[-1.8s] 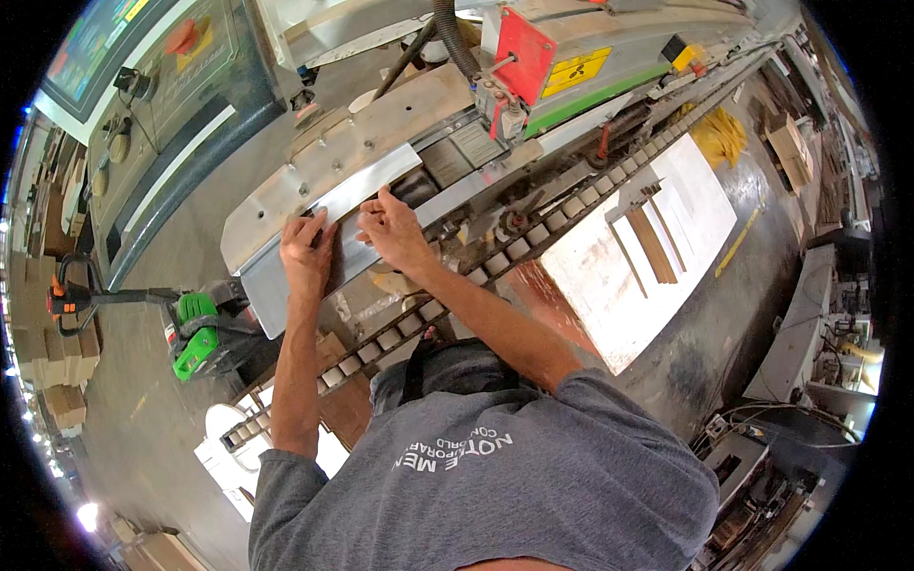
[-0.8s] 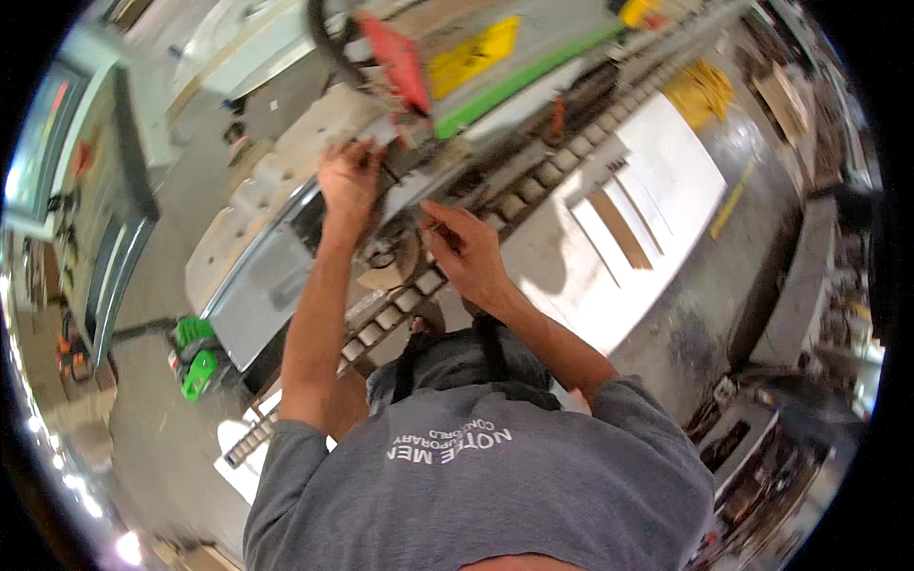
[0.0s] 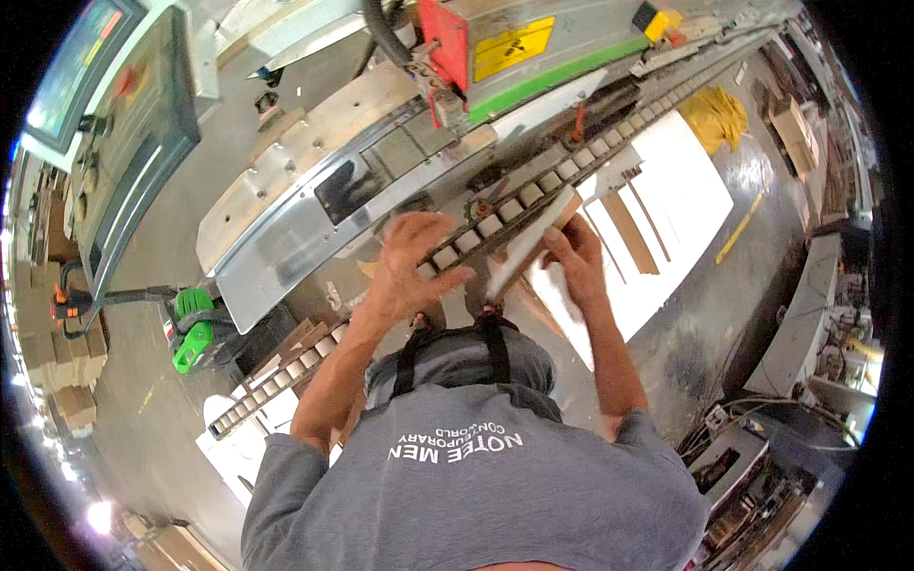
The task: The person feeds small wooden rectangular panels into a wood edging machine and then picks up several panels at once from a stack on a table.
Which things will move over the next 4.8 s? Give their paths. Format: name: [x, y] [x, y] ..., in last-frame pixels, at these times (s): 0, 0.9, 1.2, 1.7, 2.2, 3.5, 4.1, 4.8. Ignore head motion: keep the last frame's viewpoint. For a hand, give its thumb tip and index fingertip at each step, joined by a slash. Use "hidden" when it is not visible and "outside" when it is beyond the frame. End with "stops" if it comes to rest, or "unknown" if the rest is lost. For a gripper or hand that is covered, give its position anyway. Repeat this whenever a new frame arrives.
white rectangular wooden panel: [533, 243] [320, 178] [320, 177] [339, 163] [394, 126] hidden hidden hidden
white rectangular wooden panel: hidden [612, 240] [612, 240] [612, 240] [612, 240] [597, 236] [372, 196] [312, 183]
left hand: [451, 252]/[443, 220] [299, 223]/[290, 205] [299, 221]/[290, 204] [312, 208]/[305, 192] [380, 157]/[374, 145] [387, 199]/[384, 186] [360, 247]/[354, 219] [295, 223]/[285, 207]
right hand: [547, 234]/[549, 218] [322, 205]/[332, 196] [318, 209]/[336, 208] [335, 196]/[350, 196] [402, 154]/[412, 146] [580, 244]/[598, 222] [407, 190]/[399, 182] [316, 217]/[327, 202]

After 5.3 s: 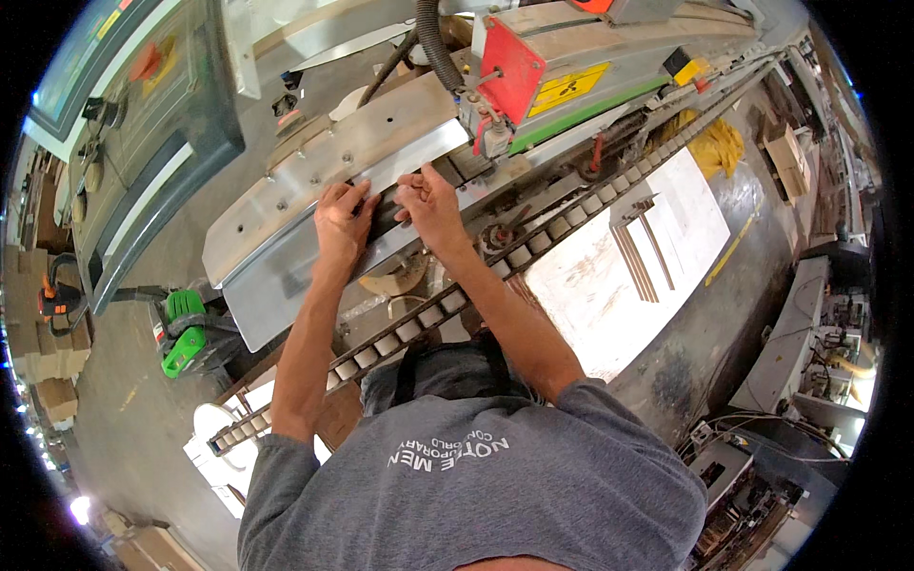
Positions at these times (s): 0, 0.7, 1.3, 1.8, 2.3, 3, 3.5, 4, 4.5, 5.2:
white rectangular wooden panel: [647, 257] [654, 255] [652, 251] [447, 225] [337, 205] [363, 186] [436, 147] hidden hidden hidden
white rectangular wooden panel: hidden hidden hidden [645, 258] [645, 258] [645, 258] [645, 258] [645, 258] [627, 257] [554, 281]
left hand: [373, 199]/[366, 184] [437, 184]/[436, 168] [436, 233]/[435, 220] [411, 273]/[399, 234] [313, 242]/[306, 224] [330, 228]/[323, 210] [411, 178]/[406, 161] [409, 211]/[409, 193] [414, 241]/[414, 222] [457, 300]/[467, 262]
right hand: [401, 187]/[405, 182] [622, 258]/[642, 237] [643, 259]/[647, 244] [475, 219]/[462, 218] [343, 234]/[357, 207] [362, 214]/[377, 189] [439, 168]/[444, 165] [629, 311]/[631, 307] [625, 283]/[634, 293] [571, 311]/[582, 277]

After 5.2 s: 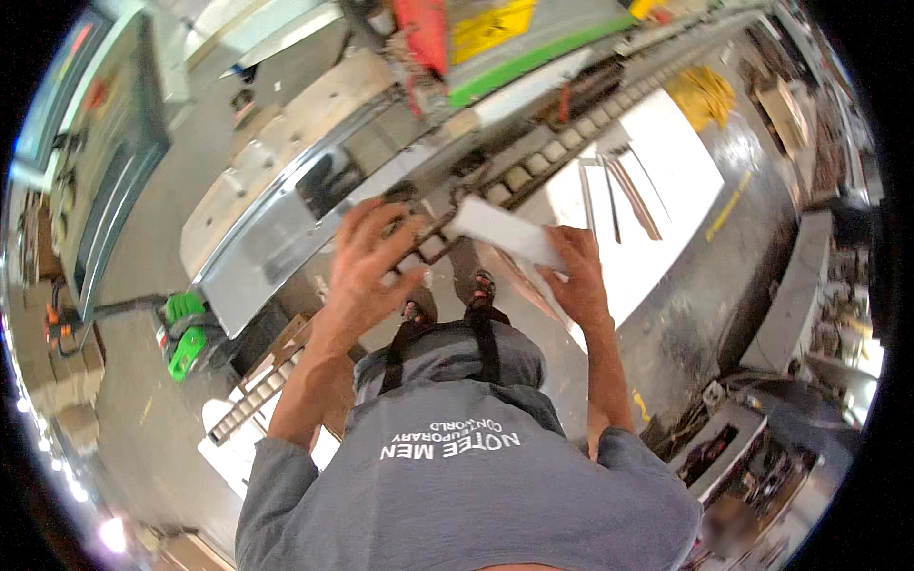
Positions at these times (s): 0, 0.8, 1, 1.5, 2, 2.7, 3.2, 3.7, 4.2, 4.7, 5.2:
white rectangular wooden panel: [511, 234] [290, 188] [290, 184] [314, 161] [369, 121] hidden hidden hidden hidden hidden hidden
white rectangular wooden panel: [600, 203] [600, 203] [600, 203] [600, 203] [600, 203] [590, 192] [528, 232] [307, 208] [293, 182] [291, 184] [337, 143]
left hand: [407, 264]/[408, 223] [280, 234]/[264, 216] [273, 234]/[261, 220] [288, 208]/[281, 198] [354, 147]/[349, 141] [374, 188]/[373, 178] [414, 280]/[417, 223] [297, 239]/[277, 215] [280, 219]/[266, 207] [269, 229]/[257, 217] [307, 191]/[298, 177]
right hand: [541, 266]/[547, 229] [296, 220]/[321, 183] [288, 217]/[315, 181] [314, 191]/[325, 180] [380, 152]/[390, 132] [583, 222]/[606, 201] [544, 261]/[548, 221] [336, 221]/[320, 186] [291, 218]/[311, 186] [288, 220]/[305, 208] [332, 172]/[346, 170]

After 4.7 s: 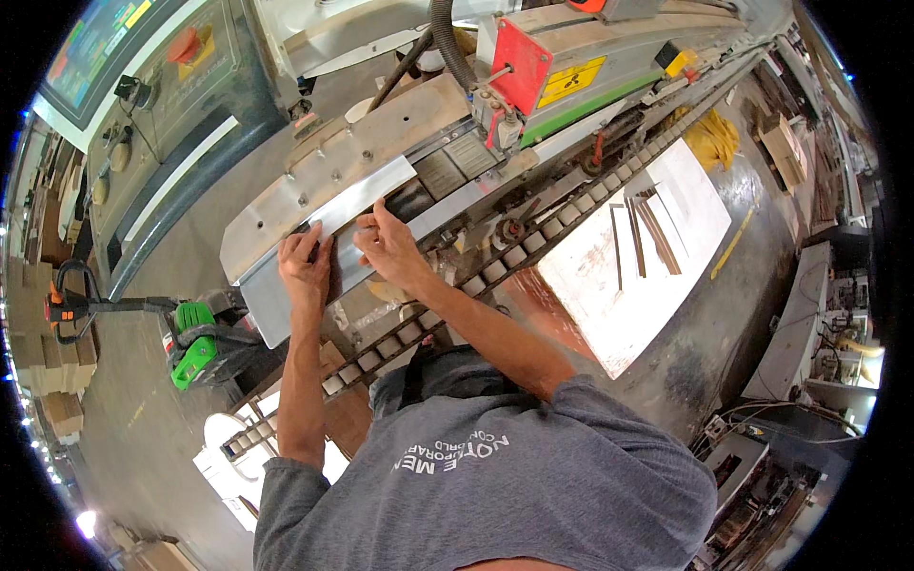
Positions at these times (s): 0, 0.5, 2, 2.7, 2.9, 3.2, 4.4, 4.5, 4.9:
white rectangular wooden panel: [358, 197] [410, 163] hidden hidden hidden hidden hidden hidden hidden
white rectangular wooden panel: [627, 244] [627, 244] [457, 227] [374, 189] [374, 187] [376, 186] hidden hidden hidden
left hand: [327, 240]/[317, 225] [372, 206]/[365, 192] [357, 257]/[352, 245] [345, 240]/[331, 217] [344, 232]/[334, 217] [343, 229]/[335, 214] [442, 157]/[436, 144] [426, 176]/[422, 163] [412, 210]/[411, 197]
right hand: [354, 232]/[367, 223] [404, 191]/[414, 191] [495, 253]/[488, 214] [380, 227]/[388, 201] [366, 223]/[386, 197] [365, 225]/[377, 215] [544, 245]/[551, 225] [606, 252]/[627, 241] [621, 268]/[639, 257]

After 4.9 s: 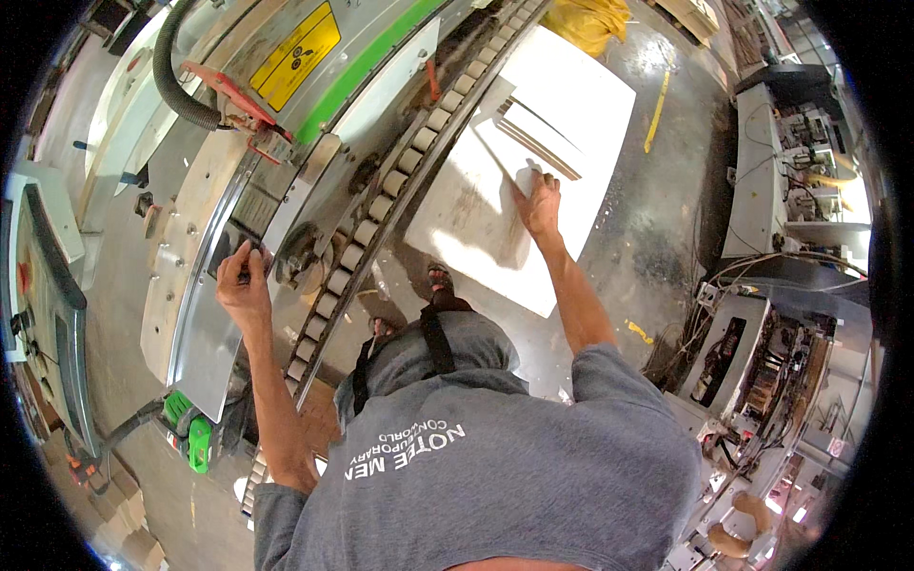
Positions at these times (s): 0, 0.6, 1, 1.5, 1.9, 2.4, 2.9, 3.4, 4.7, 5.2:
white rectangular wooden panel: [508, 156] [446, 232] [245, 294] [203, 275] [202, 274] [219, 231] [255, 169] hidden hidden hidden
white rectangular wooden panel: hidden hidden [477, 205] [477, 205] [477, 205] [477, 205] [477, 205] [471, 194] [207, 264] [208, 263]
left hand: [252, 255]/[246, 243] [292, 292]/[273, 262] [245, 321]/[215, 296] [215, 312]/[194, 305] [209, 313]/[192, 307] [221, 275]/[205, 268] [261, 191]/[247, 182] [257, 243]/[247, 232] [213, 306]/[194, 299] [210, 310]/[194, 304]
right hand: [515, 193]/[532, 172] [482, 260]/[486, 220] [293, 267]/[262, 227] [217, 302]/[229, 260] [214, 303]/[225, 283] [230, 257]/[242, 243] [301, 226]/[294, 202] [488, 223]/[498, 195] [224, 305]/[222, 252] [219, 319]/[216, 276]

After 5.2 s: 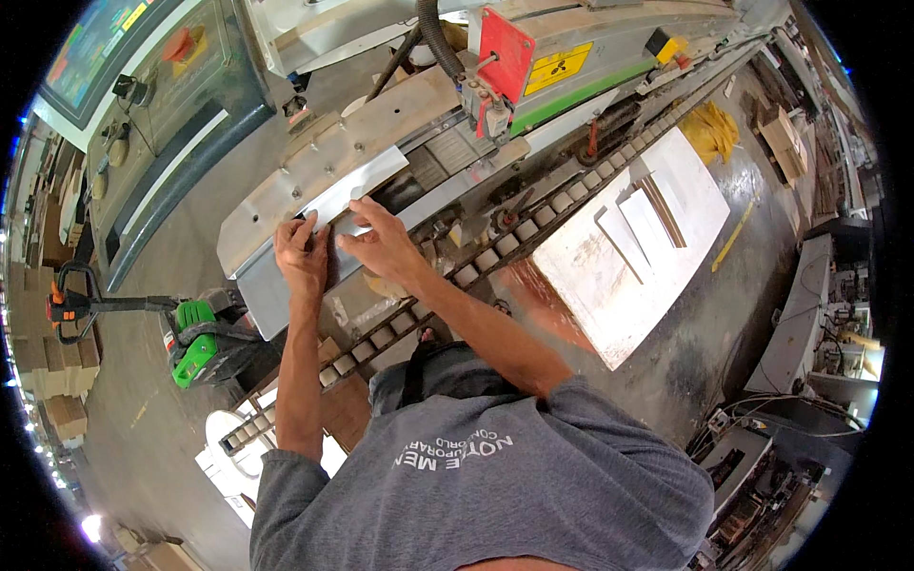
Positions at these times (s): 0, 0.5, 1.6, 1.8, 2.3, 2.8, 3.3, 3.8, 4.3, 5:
white rectangular wooden panel: [356, 186] [356, 185] [445, 132] hidden hidden hidden hidden hidden hidden hidden
white rectangular wooden panel: [624, 244] [624, 244] [624, 244] [624, 244] [615, 244] [448, 256] [358, 189] [352, 188] [355, 186] [421, 141]
left hand: [324, 231]/[313, 216] [324, 230]/[315, 214] [436, 153]/[428, 141] [427, 152]/[420, 137] [437, 226]/[439, 210] [439, 285]/[447, 245] [336, 224]/[328, 210] [318, 239]/[307, 223] [321, 233]/[312, 218] [386, 181]/[381, 168]
right hand: [340, 240]/[352, 202] [336, 241]/[350, 202] [439, 200]/[453, 154] [556, 250]/[564, 222] [609, 268]/[619, 247] [472, 271]/[453, 235] [357, 241]/[365, 202] [345, 242]/[359, 202] [340, 244]/[355, 200] [402, 183]/[426, 146]

